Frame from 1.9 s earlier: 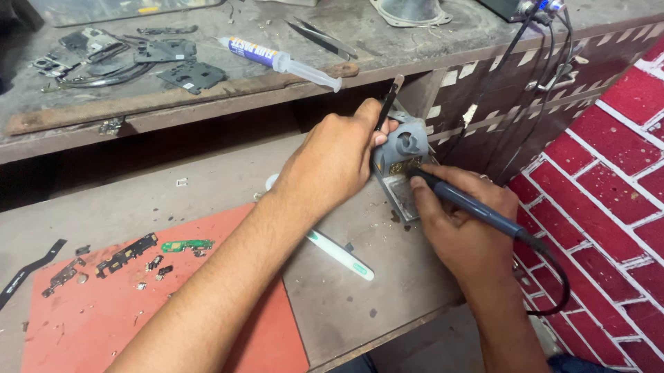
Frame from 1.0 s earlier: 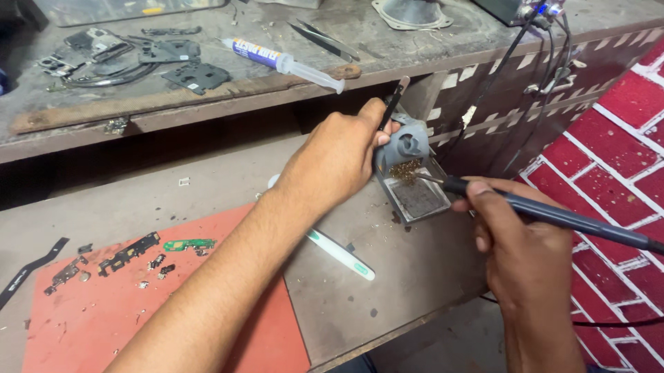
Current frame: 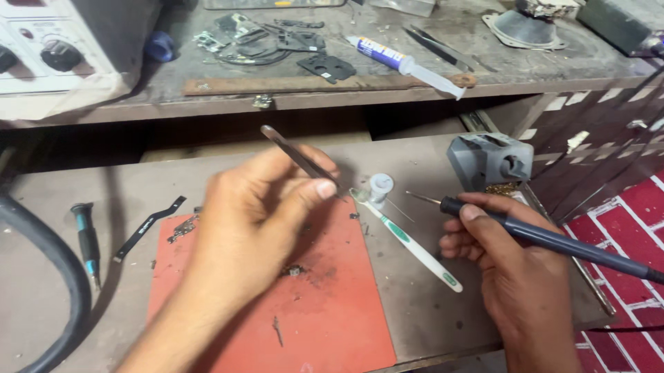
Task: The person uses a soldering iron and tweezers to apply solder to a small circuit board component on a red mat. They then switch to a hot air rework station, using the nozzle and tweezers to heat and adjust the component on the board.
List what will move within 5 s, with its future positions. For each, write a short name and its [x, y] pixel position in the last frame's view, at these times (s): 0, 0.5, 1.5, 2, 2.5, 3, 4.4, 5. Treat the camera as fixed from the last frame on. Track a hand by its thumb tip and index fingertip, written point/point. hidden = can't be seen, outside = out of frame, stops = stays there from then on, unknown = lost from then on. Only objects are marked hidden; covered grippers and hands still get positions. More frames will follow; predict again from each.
dark blue soldering iron: [534, 235] [517, 242] [514, 242] [515, 241] [515, 242] [514, 243] [434, 282] [392, 292]
dark metal tweezers: [301, 161] [332, 183] [319, 180] [319, 181] [319, 181] [319, 182] [203, 273] [207, 281]
left hand: [329, 184]/[330, 170] [347, 200]/[353, 184] [337, 197]/[339, 183] [338, 197]/[340, 184] [336, 198]/[338, 184] [338, 199]/[338, 186] [224, 286]/[230, 268] [223, 292]/[225, 277]
right hand: [473, 213]/[463, 200] [448, 232]/[443, 225] [440, 230]/[436, 223] [440, 227]/[437, 224] [442, 230]/[438, 224] [441, 230]/[437, 224] [386, 277]/[383, 260] [334, 292]/[337, 278]

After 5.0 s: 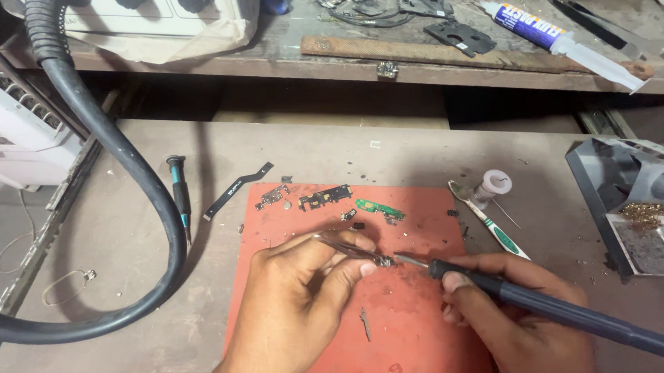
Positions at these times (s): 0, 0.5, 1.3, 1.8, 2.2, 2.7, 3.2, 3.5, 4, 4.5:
dark blue soldering iron: [531, 300] [514, 303] [487, 330] [457, 337] stops
dark metal tweezers: [348, 248] [332, 248] stops
left hand: [365, 263]/[365, 247] [350, 262]/[354, 250] [350, 263]/[353, 250] [350, 262]/[352, 249] [349, 262]/[352, 248] stops
right hand: [455, 284]/[456, 271] [438, 289]/[440, 278] [431, 309]/[436, 284] [421, 314]/[430, 287] [420, 312]/[431, 287] [423, 319]/[432, 293] [423, 317]/[432, 292] [424, 315]/[433, 290] stops

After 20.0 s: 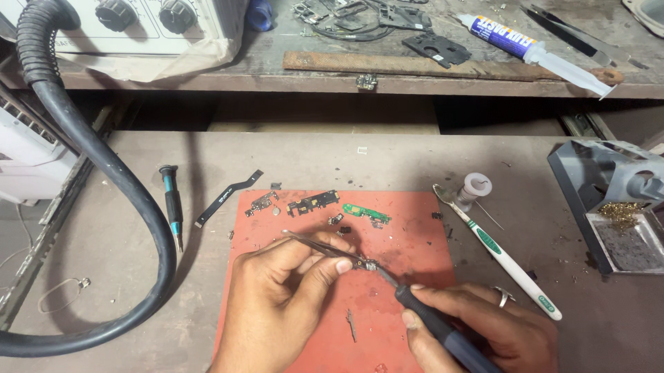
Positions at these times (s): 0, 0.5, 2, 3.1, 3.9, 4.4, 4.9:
dark blue soldering iron: [449, 339] [452, 340] [450, 339] [452, 341] [452, 341] [480, 332] [516, 286]
right hand: [416, 323]/[419, 292] [417, 324]/[420, 297] [417, 325]/[421, 293] [416, 323]/[421, 296] [417, 320]/[419, 296] [422, 318]/[425, 282] [433, 282]/[430, 258]

